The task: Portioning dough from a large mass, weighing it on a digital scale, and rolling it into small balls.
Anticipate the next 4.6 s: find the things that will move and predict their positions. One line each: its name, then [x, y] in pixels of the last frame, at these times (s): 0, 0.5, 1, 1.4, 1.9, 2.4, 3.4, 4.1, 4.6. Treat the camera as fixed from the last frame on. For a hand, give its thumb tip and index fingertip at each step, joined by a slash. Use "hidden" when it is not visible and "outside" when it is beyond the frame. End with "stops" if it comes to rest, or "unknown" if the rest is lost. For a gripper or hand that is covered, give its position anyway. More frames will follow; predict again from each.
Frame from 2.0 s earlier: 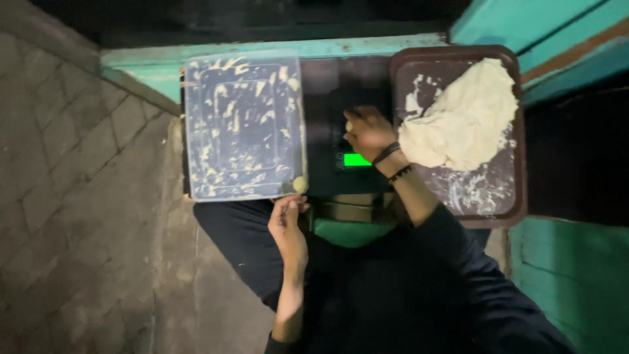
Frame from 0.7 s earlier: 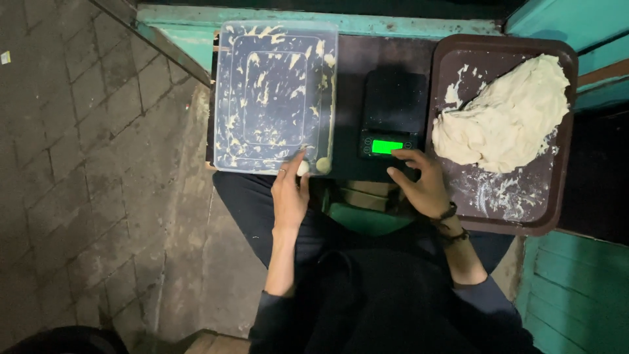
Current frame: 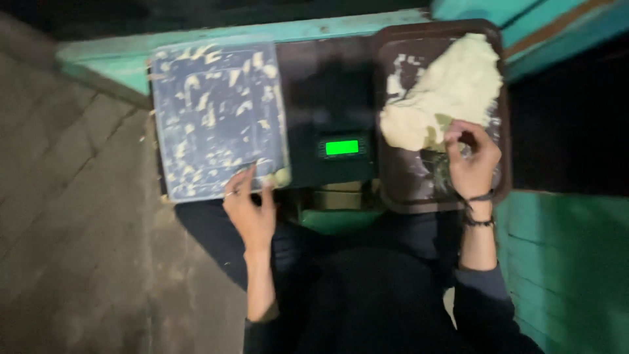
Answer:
small dough ball: hidden hidden [448, 138] [538, 89] [350, 104] [337, 97] stops
left hand: [269, 183]/[256, 168] [399, 212]/[392, 188] [395, 204]/[390, 186] [405, 199]/[392, 180] [378, 184]/[375, 178] [364, 190]/[364, 182] [366, 192]/[364, 184] [369, 194]/[369, 187] [373, 194]/[371, 187]
right hand: [446, 139]/[449, 126] [421, 142]/[434, 118] [442, 143]/[437, 135] [520, 102]/[537, 68] [357, 99]/[355, 87] [344, 102]/[339, 88] [385, 66]/[378, 60] [440, 140]/[446, 129] [437, 133]/[432, 129]

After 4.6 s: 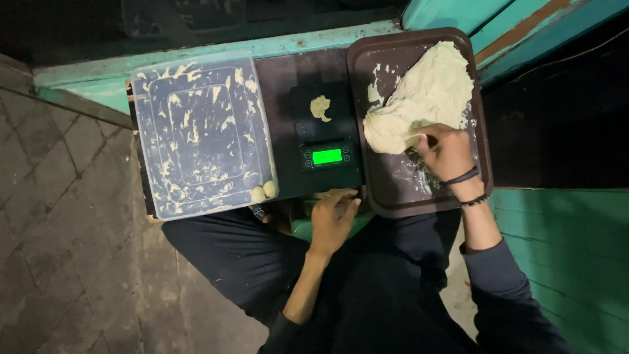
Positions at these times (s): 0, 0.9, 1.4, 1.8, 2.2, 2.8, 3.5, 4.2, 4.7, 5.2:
small dough ball: [320, 107] [320, 107] [318, 110] [316, 106] [313, 107] [313, 113] [310, 169] hidden hidden [331, 214]
left hand: [358, 200]/[356, 193] [350, 198]/[350, 191] [343, 198]/[344, 191] [341, 197]/[342, 191] [346, 199]/[345, 190] [342, 199]/[342, 192] [284, 151]/[313, 137] [266, 170]/[317, 126] [282, 176]/[334, 139] [270, 184]/[323, 134]
right hand: [416, 137]/[412, 133] [403, 120]/[394, 101] [326, 103]/[320, 100] [331, 112]/[327, 99] [354, 75]/[352, 70] [319, 113]/[313, 101] [319, 193]/[309, 154] [301, 247]/[278, 191] [307, 215]/[329, 175] [306, 261]/[292, 214]

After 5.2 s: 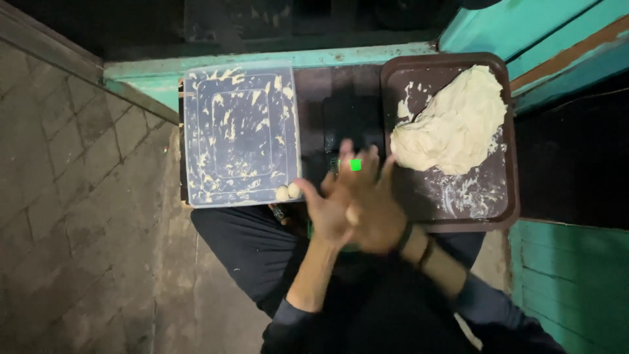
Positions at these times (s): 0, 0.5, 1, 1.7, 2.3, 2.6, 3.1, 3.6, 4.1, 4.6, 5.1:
small dough ball: [352, 214] [354, 202] [355, 188] [272, 203] [260, 201] [254, 200] [266, 190] [268, 195] stops
left hand: [296, 182]/[351, 141] [306, 223]/[302, 174] [292, 172]/[341, 128] [229, 189]/[260, 175] [217, 169]/[253, 171] [217, 170]/[251, 174] [251, 174]/[264, 171] [267, 201]/[267, 178] [268, 192]/[261, 177] [406, 237]/[407, 211] [398, 229]/[399, 213]
right hand: [322, 258]/[315, 210] [332, 203]/[330, 147] [307, 285]/[282, 214] [432, 180]/[382, 155] [434, 174]/[390, 168] [433, 174]/[391, 170] [433, 174]/[398, 170] [425, 170]/[400, 171] [453, 161]/[450, 155] [423, 161]/[427, 143] [456, 152]/[453, 141]

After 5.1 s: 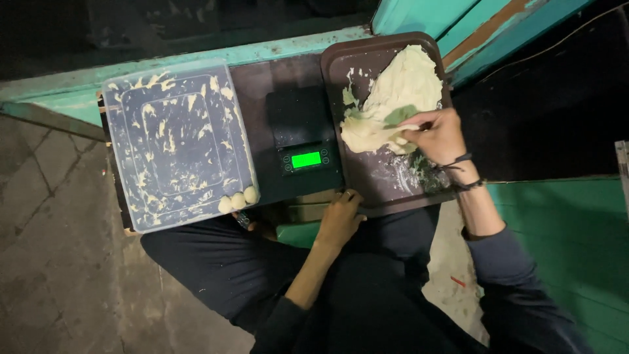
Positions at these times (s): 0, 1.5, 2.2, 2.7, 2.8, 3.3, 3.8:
small dough piece: hidden [436, 95] [327, 143] [302, 111] [293, 110] [302, 112] [297, 108]
left hand: [362, 217]/[361, 201] [369, 212]/[366, 194] [326, 144]/[321, 134] [292, 111]/[289, 106] [289, 110]/[284, 101] [299, 117]/[299, 101] [287, 105]/[286, 97]
right hand: [403, 134]/[399, 123] [447, 107]/[458, 61] [334, 163]/[331, 120] [331, 128]/[340, 87] [338, 120]/[341, 86] [398, 123]/[394, 105] [389, 130]/[403, 110]

